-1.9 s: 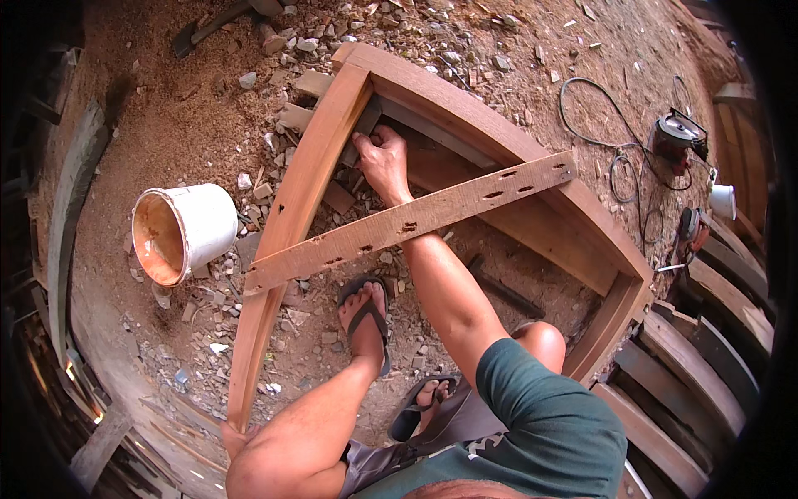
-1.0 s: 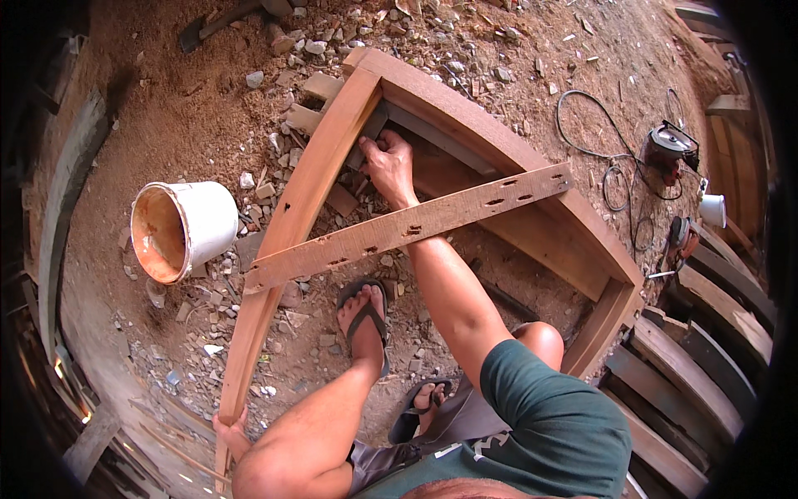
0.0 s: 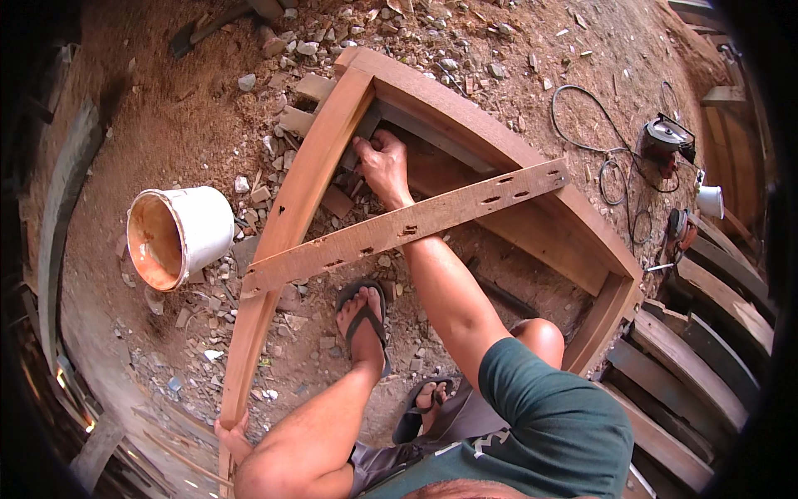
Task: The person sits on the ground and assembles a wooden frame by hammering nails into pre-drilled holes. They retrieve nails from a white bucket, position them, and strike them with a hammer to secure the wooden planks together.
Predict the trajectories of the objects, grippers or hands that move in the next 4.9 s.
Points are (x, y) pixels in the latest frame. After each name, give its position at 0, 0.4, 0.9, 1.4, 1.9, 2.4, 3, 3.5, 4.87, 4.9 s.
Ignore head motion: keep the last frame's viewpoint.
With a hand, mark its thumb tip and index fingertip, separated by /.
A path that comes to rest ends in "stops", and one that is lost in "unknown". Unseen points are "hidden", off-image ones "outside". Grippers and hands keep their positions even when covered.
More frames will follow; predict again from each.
metal try square: (398, 117) (397, 123) (399, 120) (397, 120) (422, 273) (649, 214) (616, 197) (610, 194) (348, 116) (347, 117)
left hand: (373, 297)/(364, 294) (373, 297)/(363, 294) (373, 296)/(364, 294) (372, 297)/(363, 294) (370, 300)/(364, 291) (229, 332)/(195, 309) (258, 310)/(234, 290) (255, 307)/(233, 288) (258, 325)/(239, 293) (258, 324)/(239, 294)
right hand: (356, 139)/(356, 143) (353, 142)/(355, 148) (356, 139)/(357, 146) (352, 138)/(355, 143) (396, 320)/(399, 311) (611, 235)/(621, 239) (596, 212)/(606, 211) (591, 211)/(600, 208) (299, 154)/(301, 130) (303, 153)/(305, 131)

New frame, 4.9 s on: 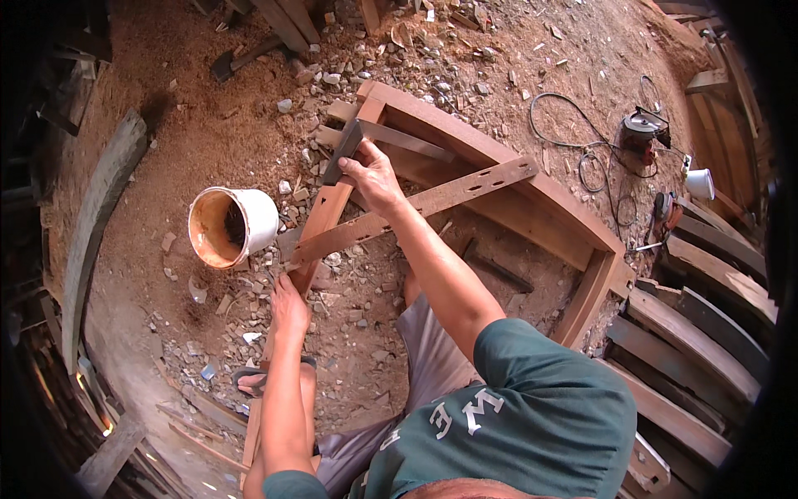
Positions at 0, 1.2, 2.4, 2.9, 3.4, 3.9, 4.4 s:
metal try square: (378, 132) (420, 128) (417, 162) (588, 313) (582, 319) (590, 337) (590, 337)
dark-handled hammer: (495, 267) (495, 267) (495, 267) (495, 267) (495, 267) (508, 253) (559, 199)
left hand: (297, 300)/(282, 274) (299, 297)/(280, 275) (291, 294)/(269, 274) (291, 286)/(269, 263) (441, 209)/(430, 166) (423, 194)/(428, 173) (426, 190)/(427, 174)
right hand: (343, 158)/(343, 142) (379, 155)/(379, 155) (341, 211)/(337, 188) (507, 287)/(512, 276) (498, 273)/(503, 261) (506, 265)/(512, 258) (558, 213)/(561, 203)

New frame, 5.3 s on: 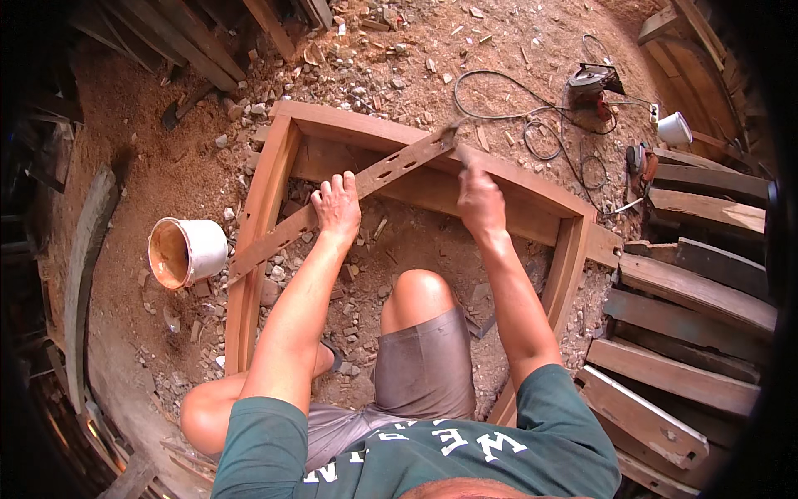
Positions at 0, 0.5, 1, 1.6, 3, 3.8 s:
dark-handled hammer: (463, 156) (473, 176) (465, 176) (456, 174) (456, 153) (456, 153)
left hand: (345, 195)/(344, 175) (344, 194)/(342, 178) (344, 193)/(342, 175) (344, 192)/(341, 175) (347, 196)/(346, 169) (334, 166)/(335, 161)
right hand: (472, 169)/(480, 156) (466, 192)/(473, 180) (455, 187)/(461, 181) (451, 193)/(456, 186) (465, 166)/(475, 163) (465, 174)/(475, 173)

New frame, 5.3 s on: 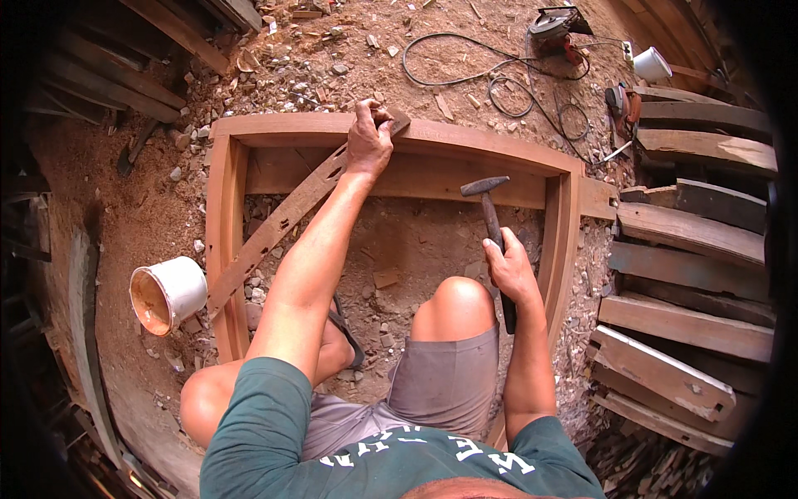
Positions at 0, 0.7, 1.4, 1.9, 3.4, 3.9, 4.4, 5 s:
dark-handled hammer: (494, 228) (417, 122) (423, 109) (449, 107) (423, 141) (430, 135) (484, 217) (482, 235)
left hand: (387, 121)/(376, 105) (388, 124)/(377, 109) (347, 140)/(338, 153) (347, 139)/(342, 154) (349, 137)/(345, 151) (349, 135)/(342, 148) (289, 161)/(289, 162) (295, 163)/(295, 163)
right hand: (486, 239)/(491, 245) (429, 148)/(431, 116) (432, 137)/(440, 110) (434, 137)/(440, 102) (428, 161)/(435, 147) (427, 157)/(438, 144) (485, 235)/(490, 233) (481, 253)/(485, 253)

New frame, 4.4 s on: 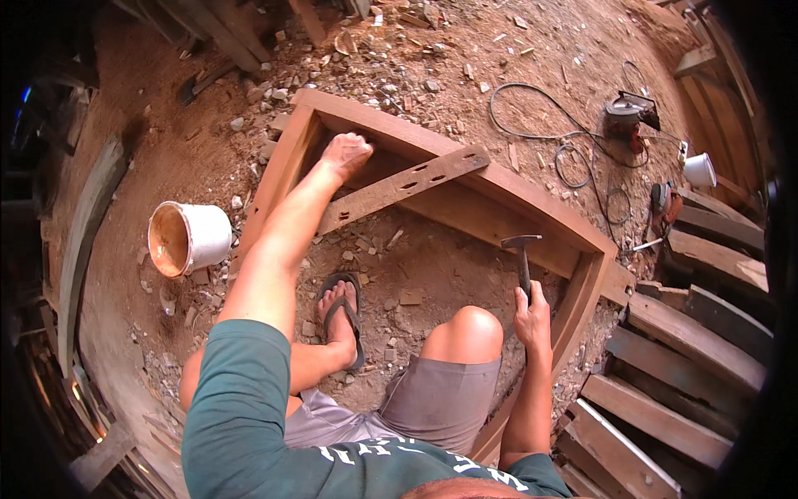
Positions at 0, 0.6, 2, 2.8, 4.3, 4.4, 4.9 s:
dark-handled hammer: (524, 272) (515, 287) (528, 263) (485, 164) (487, 172) (483, 150) (513, 191)
left hand: (359, 154)/(359, 155) (363, 158)/(362, 159) (457, 146)/(448, 134) (458, 151)/(448, 136) (426, 158)/(414, 171) stops
right hand: (521, 288)/(524, 288) (509, 303)/(512, 304) (520, 284)/(525, 277) (492, 190)/(500, 164) (492, 192)/(501, 179) (497, 178)/(508, 160) (498, 194)/(508, 185)

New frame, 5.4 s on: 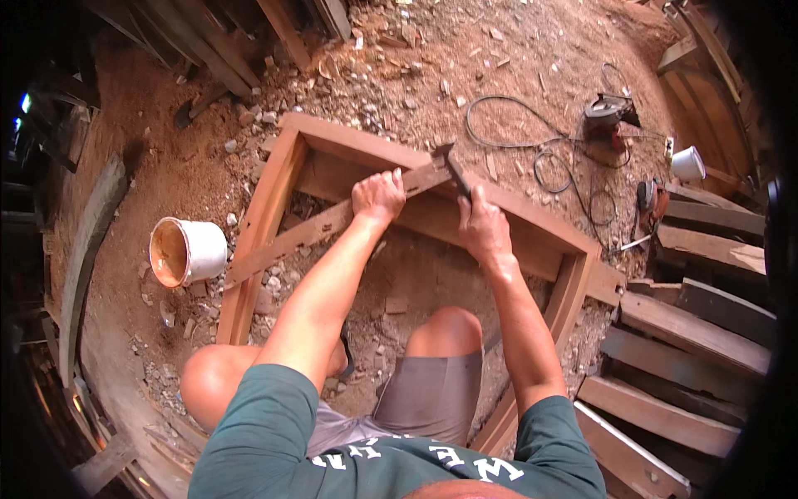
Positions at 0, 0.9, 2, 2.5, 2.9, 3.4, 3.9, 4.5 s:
dark-handled hammer: (458, 177) (496, 313) (428, 236) (332, 251) (243, 276) (237, 278) (249, 271) (257, 278)
left hand: (396, 171)/(387, 185) (369, 186)/(352, 184) (223, 271)/(221, 267) (236, 273)/(219, 267) (238, 273)/(222, 269) (242, 274)/(224, 270) (232, 276)/(233, 281) (235, 276)/(236, 282)
right hand: (463, 200)/(471, 193) (496, 324)/(497, 330) (429, 257)/(435, 264) (338, 275)/(347, 265) (267, 292)/(251, 265) (267, 289)/(250, 264) (269, 284)/(262, 264) (274, 288)/(274, 277)

